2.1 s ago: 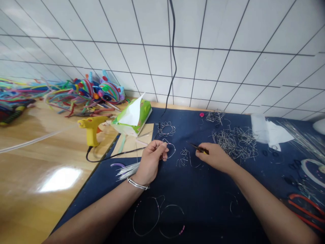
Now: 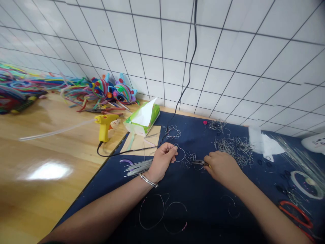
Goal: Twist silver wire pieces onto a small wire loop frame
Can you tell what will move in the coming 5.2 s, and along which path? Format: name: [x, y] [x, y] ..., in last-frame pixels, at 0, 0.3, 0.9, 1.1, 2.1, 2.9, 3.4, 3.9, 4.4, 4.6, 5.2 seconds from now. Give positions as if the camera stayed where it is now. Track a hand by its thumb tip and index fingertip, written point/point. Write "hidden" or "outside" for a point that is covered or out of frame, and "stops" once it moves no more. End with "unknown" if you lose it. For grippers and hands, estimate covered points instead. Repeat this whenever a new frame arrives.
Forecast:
small silver wire loop frame: [179, 155] [179, 155] [180, 155] [181, 156] [187, 165] [181, 170] [182, 171] [184, 162] stops
small pliers: [201, 163] [198, 156] [197, 157] [199, 153] [193, 153] [197, 159] [199, 160] [197, 156] stops
left hand: [176, 148]/[176, 151] [176, 148]/[176, 151] [177, 148]/[176, 151] [178, 149]/[178, 153] [185, 157]/[184, 160] [185, 161]/[185, 166] [187, 164]/[186, 166] [182, 153]/[180, 159] [181, 154]/[180, 160] [181, 154]/[180, 160] [184, 157]/[186, 156]
right hand: [206, 165]/[208, 164] [202, 159]/[204, 158] [202, 159]/[204, 159] [203, 156]/[207, 157] [196, 156]/[198, 155] [198, 163]/[200, 163] [198, 165]/[201, 166] [196, 159]/[200, 162] [195, 160]/[199, 163] [195, 161]/[200, 164] [196, 160]/[201, 166]

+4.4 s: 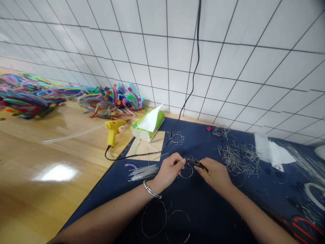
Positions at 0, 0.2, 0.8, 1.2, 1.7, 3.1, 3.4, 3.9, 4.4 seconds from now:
left hand: [185, 160]/[183, 166] [184, 160]/[183, 167] [188, 163]/[189, 163] [189, 166]/[189, 161] [188, 165]/[190, 164] [187, 164]/[189, 167] [186, 165]/[189, 167] [186, 164]/[190, 166] [184, 164]/[188, 165]
right hand: [198, 167]/[203, 171] [199, 168]/[203, 171] [200, 167]/[205, 173] [200, 166]/[206, 172] [198, 169]/[205, 174] [204, 167]/[206, 168] [206, 168]/[206, 170] [203, 169]/[207, 171] [200, 170]/[204, 172]

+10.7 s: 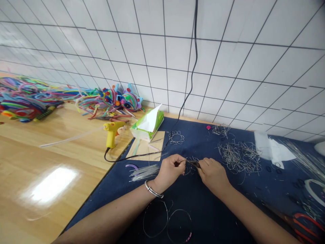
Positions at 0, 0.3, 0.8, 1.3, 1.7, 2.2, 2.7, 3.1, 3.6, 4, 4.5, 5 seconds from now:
small pliers: [196, 164] [196, 164] [199, 163] [202, 167] [200, 169] [200, 167] [197, 166] [200, 163] [198, 166] [198, 168] [199, 166] [199, 165]
left hand: [184, 163]/[186, 164] [185, 164]/[186, 163] [185, 159]/[184, 161] [187, 164]/[188, 165] [187, 163]/[187, 167] [186, 160]/[183, 160] [184, 158]/[182, 159] [185, 159]/[183, 159] [186, 159]/[183, 161] [183, 157]/[182, 159] [185, 158]/[182, 159] [186, 160]/[184, 161]
right hand: [201, 167]/[202, 168] [200, 167]/[201, 169] [200, 166]/[204, 168] [203, 171]/[208, 175] [202, 174]/[208, 178] [200, 171]/[206, 175] [197, 168]/[200, 170] [199, 166]/[202, 169] [198, 169]/[203, 173] [196, 171]/[204, 176] [198, 169]/[206, 175] [199, 169]/[206, 175]

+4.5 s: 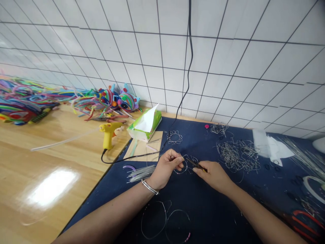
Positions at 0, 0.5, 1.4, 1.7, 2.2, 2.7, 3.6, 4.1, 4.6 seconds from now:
small silver wire loop frame: [180, 167] [180, 165] [184, 176] [185, 177] [184, 175] [185, 175] [181, 166] [179, 165] [178, 165]
left hand: [183, 158]/[180, 159] [183, 160]/[182, 161] [190, 168]/[188, 170] [191, 170]/[188, 171] [190, 166]/[187, 169] [190, 166]/[188, 169] [183, 158]/[183, 161] [181, 156]/[181, 159] [182, 157]/[180, 160]
right hand: [197, 169]/[204, 175] [197, 169]/[205, 175] [197, 165]/[196, 166] [195, 168]/[195, 171] [195, 170]/[196, 173] [195, 170]/[197, 173] [197, 167]/[202, 171] [197, 168]/[198, 170] [197, 169]/[198, 171]

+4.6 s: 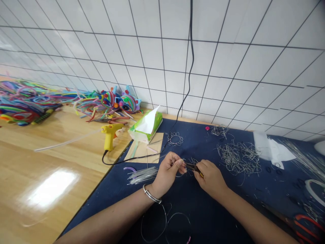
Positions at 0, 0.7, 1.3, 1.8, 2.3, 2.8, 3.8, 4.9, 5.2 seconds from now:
small silver wire loop frame: [179, 167] [179, 167] [185, 169] [185, 170] stops
left hand: [182, 159]/[181, 162] [181, 160]/[181, 162] [186, 163]/[187, 163] [186, 164]/[187, 165] [187, 164]/[188, 165] [186, 163]/[186, 166] [184, 166]/[186, 169] stops

